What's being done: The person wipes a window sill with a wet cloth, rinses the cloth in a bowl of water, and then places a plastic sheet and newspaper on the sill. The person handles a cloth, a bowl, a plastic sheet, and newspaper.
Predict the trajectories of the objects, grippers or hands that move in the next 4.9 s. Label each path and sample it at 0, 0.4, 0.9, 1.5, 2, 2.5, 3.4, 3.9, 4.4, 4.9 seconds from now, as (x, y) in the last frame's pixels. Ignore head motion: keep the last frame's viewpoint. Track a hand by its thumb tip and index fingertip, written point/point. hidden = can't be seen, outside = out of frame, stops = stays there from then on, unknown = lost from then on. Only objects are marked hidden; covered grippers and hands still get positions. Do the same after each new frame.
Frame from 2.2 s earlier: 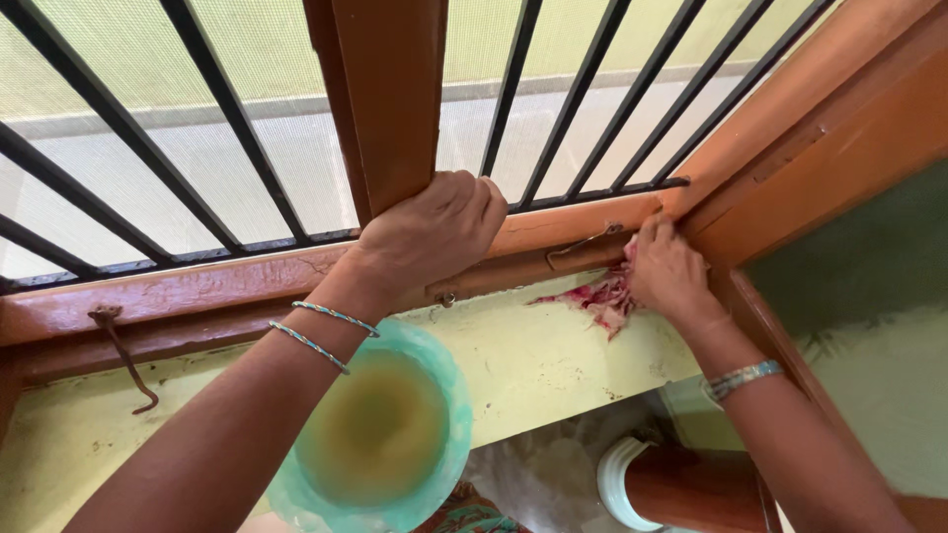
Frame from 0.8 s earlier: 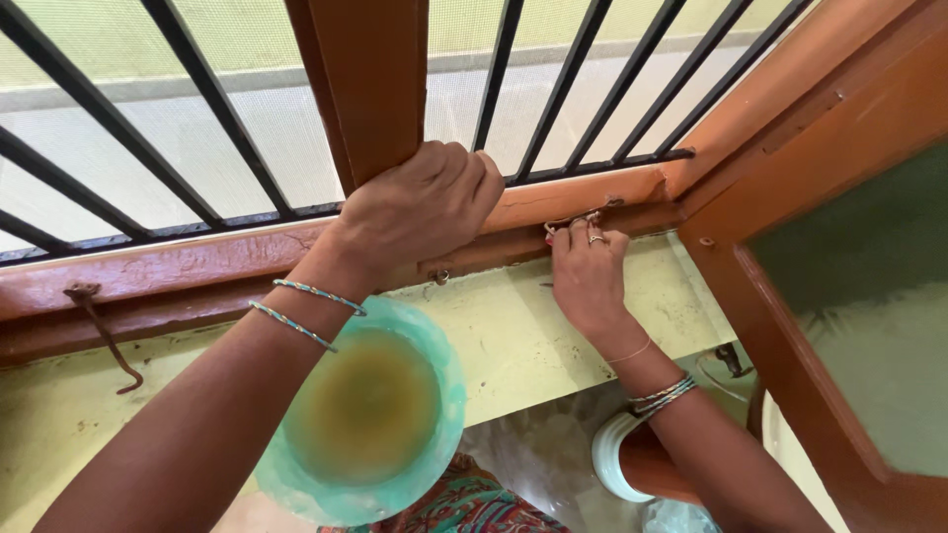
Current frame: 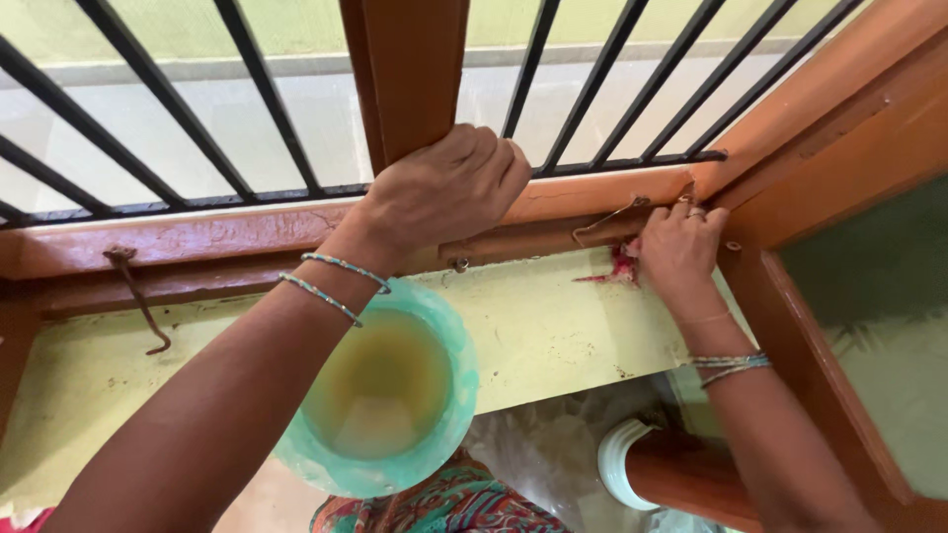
red and pink cloth: (624, 264) (551, 281) (583, 328) (583, 328) (583, 328) (617, 234) (510, 305) (632, 343) outside (693, 394)
metal window hook: (607, 219) (610, 211) (628, 217) (588, 291) stops
left hand: (488, 154)/(488, 151) (490, 159)/(486, 152) (488, 159)/(484, 153) (480, 151)/(478, 148) (471, 145)/(468, 145) (473, 146)/(471, 142) (514, 206)/(505, 204) (309, 414)/(289, 381) (322, 415)/(319, 400) (340, 469)/(357, 451)
right hand: (640, 236)/(668, 225) (555, 259)/(553, 251) (606, 238)/(610, 240) (624, 278)/(621, 286) (654, 275)/(670, 263) (629, 237)/(649, 200) (538, 254)/(515, 234) (621, 319)/(612, 307) (638, 391)/(635, 370) (615, 346)/(645, 307)

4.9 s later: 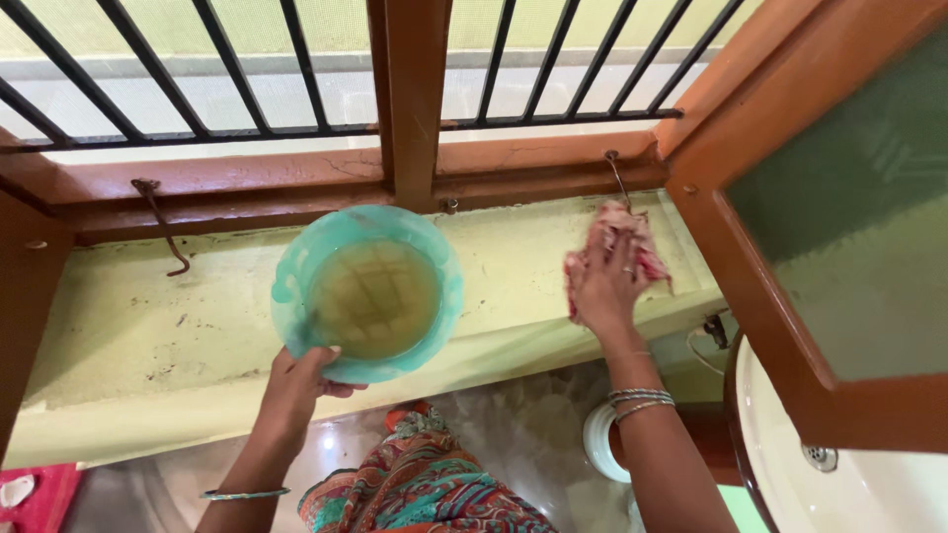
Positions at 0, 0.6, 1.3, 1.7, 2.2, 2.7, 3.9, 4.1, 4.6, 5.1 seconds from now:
red and pink cloth: (616, 244) (384, 311) outside outside outside outside outside outside outside outside
teal plastic bowl: (367, 295) (274, 356) (345, 455) (443, 519) outside outside outside outside outside outside
left hand: (330, 348)/(345, 343) (226, 420)/(241, 400) (276, 510)/(291, 482) outside/(395, 530) outside outside outside outside outside outside
right hand: (574, 262)/(599, 228) (403, 345)/(388, 306) outside outside outside outside outside outside outside outside

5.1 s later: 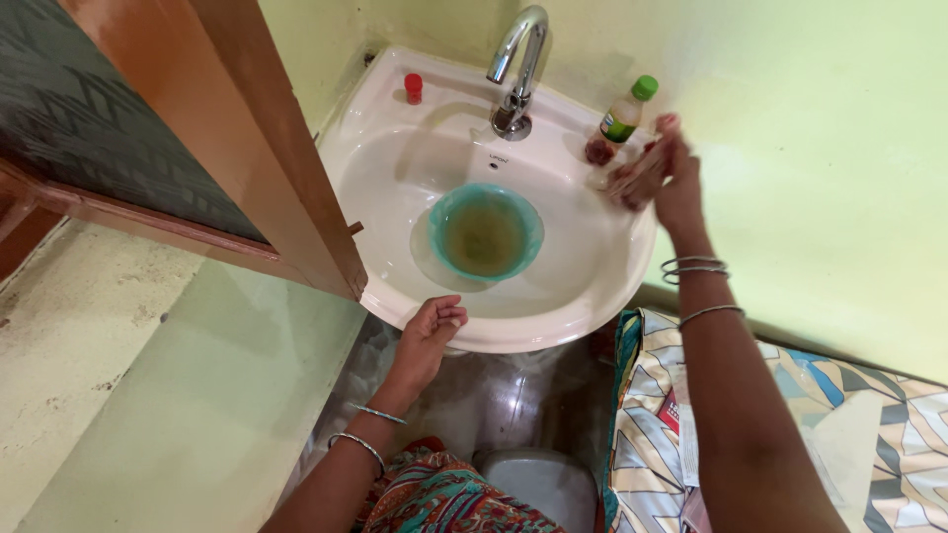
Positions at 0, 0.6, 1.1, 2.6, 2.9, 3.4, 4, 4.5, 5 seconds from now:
red and pink cloth: (640, 167) (620, 159) (579, 162) stops
left hand: (454, 322)/(457, 301) (449, 322)/(456, 307) (448, 311)/(463, 323) outside outside outside/(718, 514) (588, 467)/(573, 449) (584, 450)/(565, 440) (608, 433)/(599, 443)
right hand: (645, 153)/(656, 122) (608, 187)/(608, 162) (616, 246)/(638, 215) outside outside (727, 532)/(678, 476) (679, 445)/(672, 453) (676, 440)/(706, 461) (666, 455)/(674, 437)

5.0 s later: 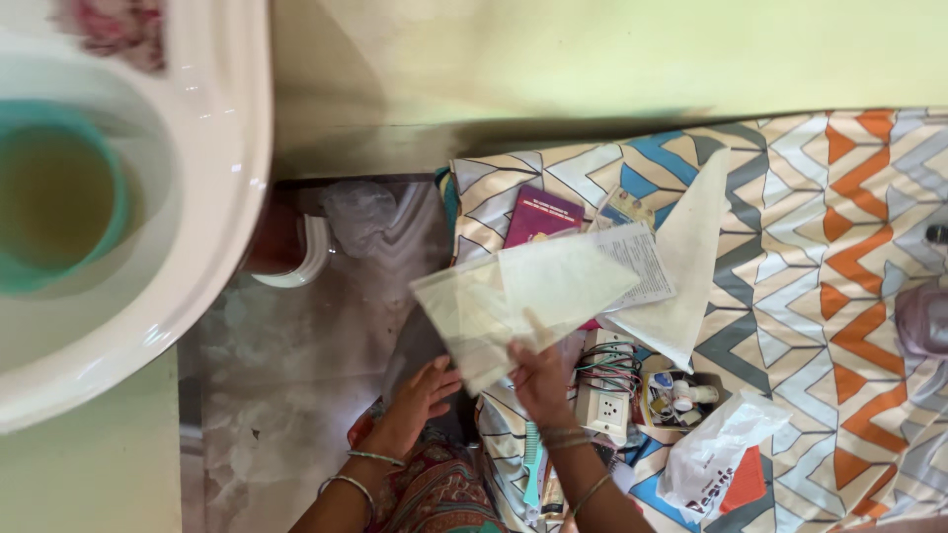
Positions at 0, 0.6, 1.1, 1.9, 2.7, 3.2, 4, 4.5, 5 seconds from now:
clear plastic sheet: (521, 299) (322, 469) outside outside outside outside outside stops
left hand: (438, 364)/(447, 361) outside/(309, 483) outside outside outside outside outside outside outside
right hand: (516, 348)/(526, 315) (457, 368)/(454, 359) (242, 532)/(211, 490) outside outside outside outside outside outside

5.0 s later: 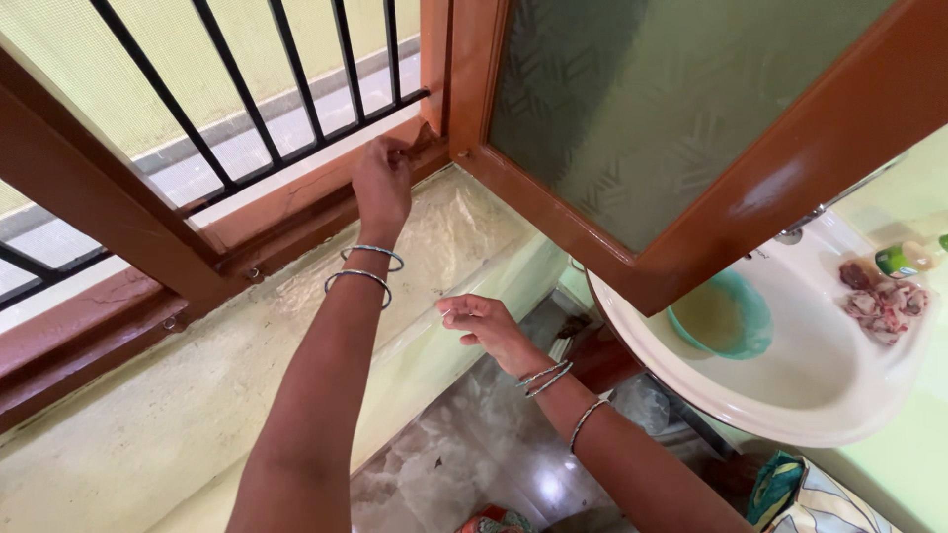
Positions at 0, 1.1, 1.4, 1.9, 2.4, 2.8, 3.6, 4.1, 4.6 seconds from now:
metal window hook: (400, 152) (366, 167) (362, 170) (360, 171) (360, 171) (360, 171) (360, 171) hidden hidden
clear plastic sheet: (422, 255) (422, 255) (422, 255) (422, 255) (401, 268) (399, 267) (411, 278) hidden hidden
left hand: (400, 155)/(401, 147) (348, 186)/(346, 176) (342, 183)/(335, 172) (317, 177)/(314, 172) (340, 289)/(335, 267) (373, 341)/(348, 299) (452, 317)/(440, 272) (624, 499)/(640, 449) outside
right hand: (449, 320)/(441, 309) (451, 313)/(443, 304) (452, 312)/(444, 304) (454, 310)/(447, 302) (449, 301)/(439, 292) (460, 307)/(449, 285) (655, 504)/(644, 489) outside outside

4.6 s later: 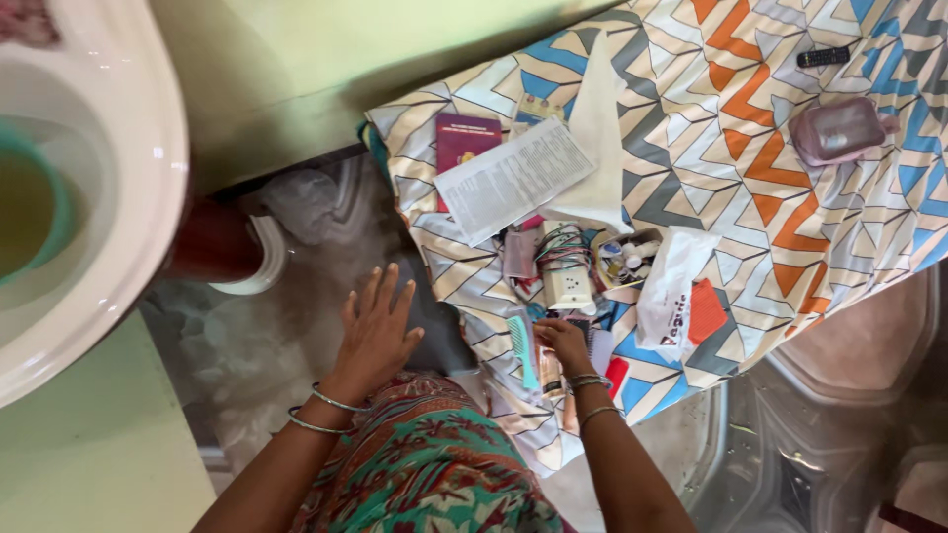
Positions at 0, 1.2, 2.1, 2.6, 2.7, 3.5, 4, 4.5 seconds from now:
printed newspaper sheet: (514, 181) (501, 234) (540, 248) (512, 235) stops
long white paper sheet: (595, 148) (595, 148) (595, 148) (591, 131) (600, 126) (450, 235) (328, 375) (156, 514)
left hand: (420, 332)/(409, 282) (418, 295)/(409, 289) (408, 319)/(408, 319) (407, 328)/(406, 326) (408, 326)/(408, 322) (378, 323)/(374, 311) (242, 376)/(194, 327) outside
right hand: (540, 327)/(536, 322) (528, 250)/(535, 244) (572, 248)/(587, 238) (599, 200)/(610, 189) (630, 165)/(639, 155) (561, 278)/(534, 266) (540, 326)/(482, 338) (274, 298)/(257, 273)

